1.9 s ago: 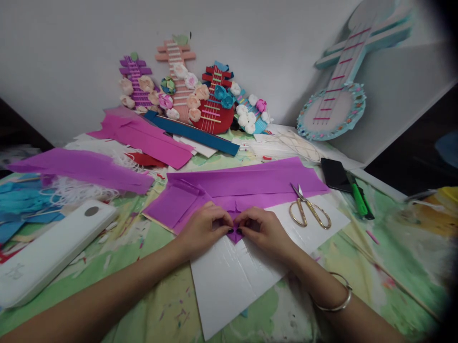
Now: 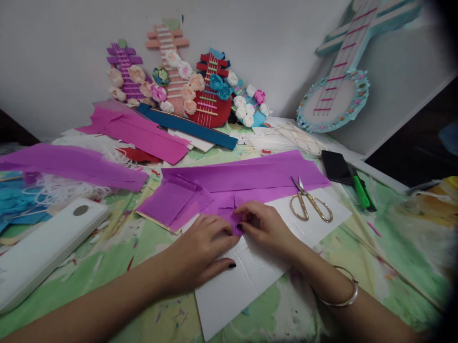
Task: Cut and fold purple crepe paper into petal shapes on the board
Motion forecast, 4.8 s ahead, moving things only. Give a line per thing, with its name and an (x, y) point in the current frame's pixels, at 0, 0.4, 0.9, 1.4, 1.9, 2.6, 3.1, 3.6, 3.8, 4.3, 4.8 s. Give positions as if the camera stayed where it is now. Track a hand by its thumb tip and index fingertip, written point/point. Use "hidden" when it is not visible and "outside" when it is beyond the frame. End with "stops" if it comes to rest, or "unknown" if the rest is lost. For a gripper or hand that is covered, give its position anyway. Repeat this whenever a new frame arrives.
left hand: (232, 260)/(242, 241) (232, 262)/(241, 242) (231, 262)/(242, 242) (229, 261)/(239, 243) (229, 261)/(242, 240) (228, 263)/(240, 242) (229, 262)/(240, 238) (225, 253)/(236, 235) (225, 252)/(236, 238) (225, 253)/(234, 246) (225, 223)/(228, 197)
right hand: (245, 224)/(234, 217) (246, 223)/(236, 217) (243, 228)/(235, 220) (258, 218)/(246, 210) (244, 224)/(246, 214) (248, 225)/(249, 216) (265, 217)/(252, 216) (253, 236)/(234, 236) (253, 240)/(234, 238) (251, 245)/(235, 240) (251, 246)/(236, 244)

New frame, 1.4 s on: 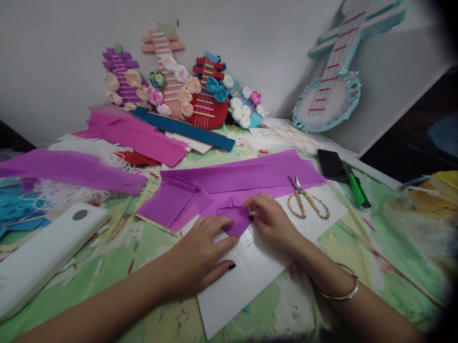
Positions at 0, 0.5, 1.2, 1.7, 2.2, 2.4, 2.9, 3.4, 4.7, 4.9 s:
left hand: (229, 261)/(239, 242) (229, 260)/(241, 239) (228, 263)/(240, 242) (229, 262)/(239, 238) (225, 253)/(235, 235) (225, 252)/(235, 238) (225, 252)/(234, 245) (224, 223)/(227, 198) (231, 232)/(233, 235) (230, 227)/(234, 230)
right hand: (256, 218)/(244, 210) (243, 224)/(245, 214) (247, 224)/(247, 216) (264, 216)/(250, 216) (252, 235)/(233, 236) (252, 239)/(233, 237) (250, 244)/(234, 239) (250, 245)/(235, 244) (259, 231)/(245, 230) (250, 235)/(241, 228)

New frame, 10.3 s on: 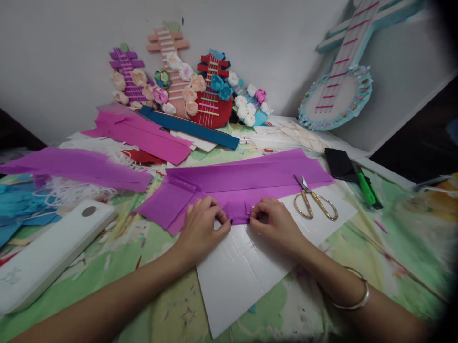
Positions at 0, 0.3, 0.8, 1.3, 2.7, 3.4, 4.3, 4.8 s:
small folded purple crepe paper petal: (238, 213) (238, 213) (238, 213) (238, 213) (238, 215) (237, 214) (235, 214) (243, 238)
left hand: (226, 219)/(224, 226) (225, 221)/(225, 225) (225, 220)/(224, 225) (223, 221)/(232, 220) (233, 247)/(238, 228) (232, 246)/(231, 227) (233, 246)/(232, 228) (232, 241)/(234, 222)
right hand: (255, 219)/(254, 223) (254, 218)/(254, 223) (254, 218)/(255, 222) (256, 220)/(252, 219) (257, 232)/(251, 240) (259, 232)/(252, 237) (259, 242)/(241, 224) (261, 231)/(245, 221)

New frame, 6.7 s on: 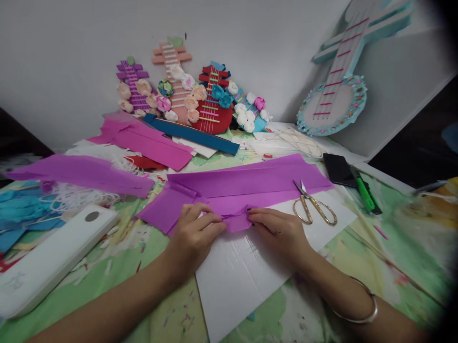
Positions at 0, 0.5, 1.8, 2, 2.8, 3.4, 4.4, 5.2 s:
right hand: (256, 220)/(247, 220) (251, 223)/(247, 223) (253, 225)/(252, 228) (252, 224)/(251, 228) (252, 222)/(250, 225) (251, 222)/(249, 226) (251, 222)/(249, 225) (251, 223)/(245, 223)

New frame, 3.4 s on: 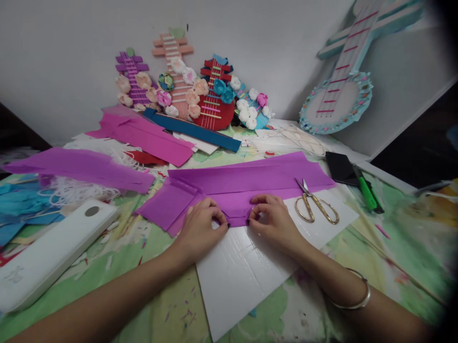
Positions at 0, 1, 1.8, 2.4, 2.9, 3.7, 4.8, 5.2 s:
left hand: (224, 223)/(226, 228) (224, 222)/(223, 227) (223, 222)/(223, 227) (223, 222)/(222, 225) (224, 221)/(226, 225) (221, 224)/(231, 225) (231, 239)/(234, 231) (229, 237)/(228, 234)
right hand: (253, 219)/(251, 223) (253, 220)/(251, 223) (253, 220)/(247, 220) (253, 222)/(246, 223) (249, 231)/(246, 233) (251, 235)/(247, 235) (253, 233)/(250, 234) (262, 230)/(253, 233)

